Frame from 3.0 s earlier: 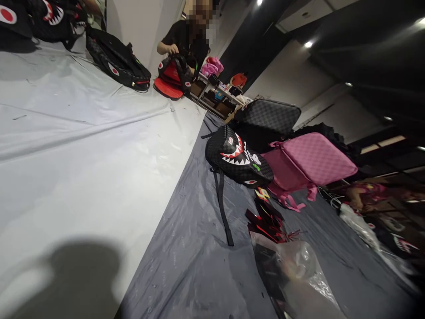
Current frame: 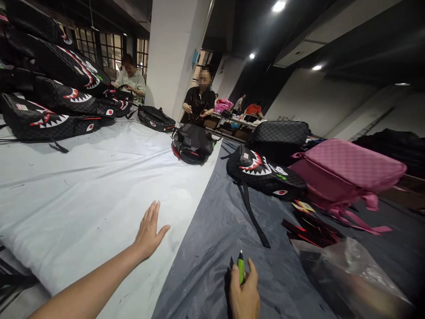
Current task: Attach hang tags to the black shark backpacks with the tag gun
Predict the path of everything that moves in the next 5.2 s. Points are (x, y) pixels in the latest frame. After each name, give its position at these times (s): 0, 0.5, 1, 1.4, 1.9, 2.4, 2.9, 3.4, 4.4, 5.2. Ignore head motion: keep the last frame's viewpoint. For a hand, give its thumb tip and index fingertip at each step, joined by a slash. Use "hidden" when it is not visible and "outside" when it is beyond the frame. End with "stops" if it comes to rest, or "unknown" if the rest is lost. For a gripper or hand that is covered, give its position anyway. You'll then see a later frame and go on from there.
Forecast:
black shark backpack: (193, 144) (189, 194) outside outside outside outside outside outside (137, 315) (137, 317)
green pen-shaped tool: (240, 268) (275, 278) outside outside outside outside outside outside outside outside
left hand: (166, 225)/(159, 203) (231, 238)/(215, 210) unknown
right hand: (237, 264)/(249, 261) (268, 282)/(271, 269) outside outside outside outside outside outside outside outside

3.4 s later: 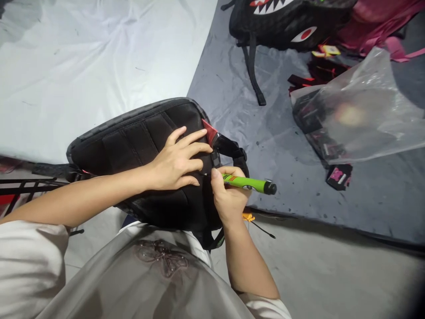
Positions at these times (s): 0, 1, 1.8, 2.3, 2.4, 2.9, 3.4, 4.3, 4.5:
black shark backpack: (153, 168) (147, 162) (147, 163) (167, 182) (171, 185) (183, 205) (179, 197) stops
green pen-shaped tool: (247, 183) (246, 177) (246, 174) (248, 179) (253, 179) (271, 271) (221, 240) (242, 189) (215, 179)
left hand: (201, 182)/(196, 171) (202, 181)/(194, 170) (201, 180)/(195, 171) (201, 180)/(197, 168) (194, 176)/(192, 163) (209, 238)/(195, 212) (195, 157)/(215, 122) (192, 160)/(219, 123) (192, 160)/(216, 123)
right hand: (213, 168)/(214, 175) (213, 166)/(215, 173) (212, 165)/(216, 173) (213, 167)/(216, 176) (215, 168)/(217, 174) (218, 215)/(242, 213) (203, 209)/(204, 202) (218, 177)/(218, 166) (202, 180)/(202, 173)

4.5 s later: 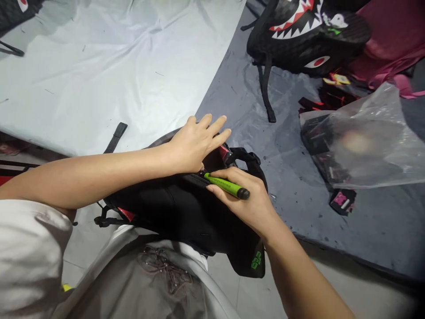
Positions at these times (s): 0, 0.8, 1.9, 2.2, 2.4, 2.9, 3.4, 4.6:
black shark backpack: (186, 199) (182, 193) stops
green pen-shaped tool: (226, 185) (226, 192) (219, 190) (216, 190) (214, 190) (213, 188) (214, 188) (216, 186)
left hand: (203, 165)/(231, 133) (217, 165)/(244, 130) (210, 161)/(236, 130) (207, 160)/(235, 131) (208, 160)/(236, 131) (209, 159)/(233, 132) (212, 162)/(236, 132) (207, 161)/(233, 131)
right hand: (213, 184)/(213, 178) (214, 188)/(206, 180) (211, 186)/(204, 179) (210, 187)/(202, 179) (210, 187)/(201, 179) (207, 185)/(199, 176) (210, 186)/(201, 178) (209, 184)/(203, 177)

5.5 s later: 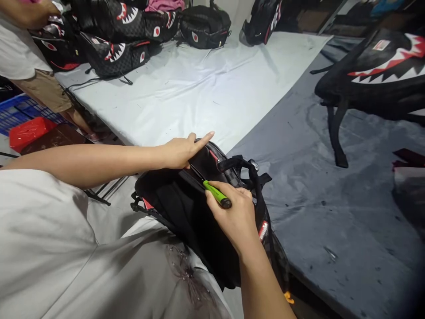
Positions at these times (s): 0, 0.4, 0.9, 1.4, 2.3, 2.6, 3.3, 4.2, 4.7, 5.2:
black shark backpack: (203, 213) (196, 205) (188, 195) (189, 192) (188, 186) (188, 187) (188, 186) hidden hidden (211, 207)
green pen-shaped tool: (216, 194) (203, 182) (193, 172) (197, 176) (194, 173) (196, 175) (193, 171) (201, 179) outside outside
right hand: (209, 191)/(207, 185) (195, 180)/(193, 172) (187, 170)/(187, 163) (190, 171)/(191, 165) (189, 171)/(191, 165) (189, 171)/(190, 164) (188, 170)/(188, 162) (193, 173)/(194, 170) outside outside

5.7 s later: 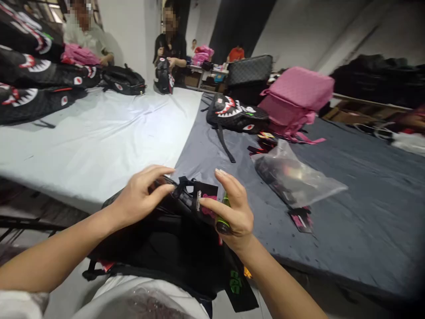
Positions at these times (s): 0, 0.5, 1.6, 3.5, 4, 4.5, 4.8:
black shark backpack: (166, 244) (142, 233) (149, 227) hidden (412, 235) outside outside
green pen-shaped tool: (224, 217) (196, 222) (167, 216) hidden (365, 238) (352, 221) (308, 206)
black and pink hang tag: (205, 198) (172, 205) hidden hidden hidden hidden hidden
left hand: (171, 185)/(175, 170) (150, 203)/(151, 202) (133, 206)/(128, 189) unknown
right hand: (207, 205)/(197, 200) (175, 210)/(160, 204) (163, 205)/(158, 205) unknown

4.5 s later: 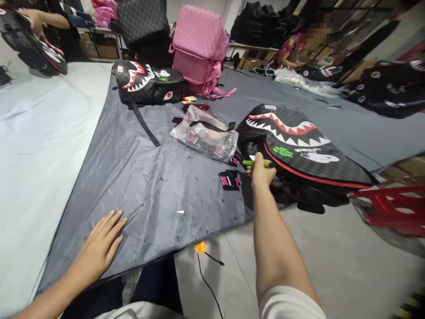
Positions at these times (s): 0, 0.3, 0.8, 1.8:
green pen-shaped tool: (257, 163) (230, 163) (200, 153) (199, 151)
clear plastic bag of tags: (205, 136) (205, 136) (190, 132) (190, 127)
right hand: (254, 156)/(252, 159) (222, 160)/(225, 155) (195, 153)/(195, 144) unknown

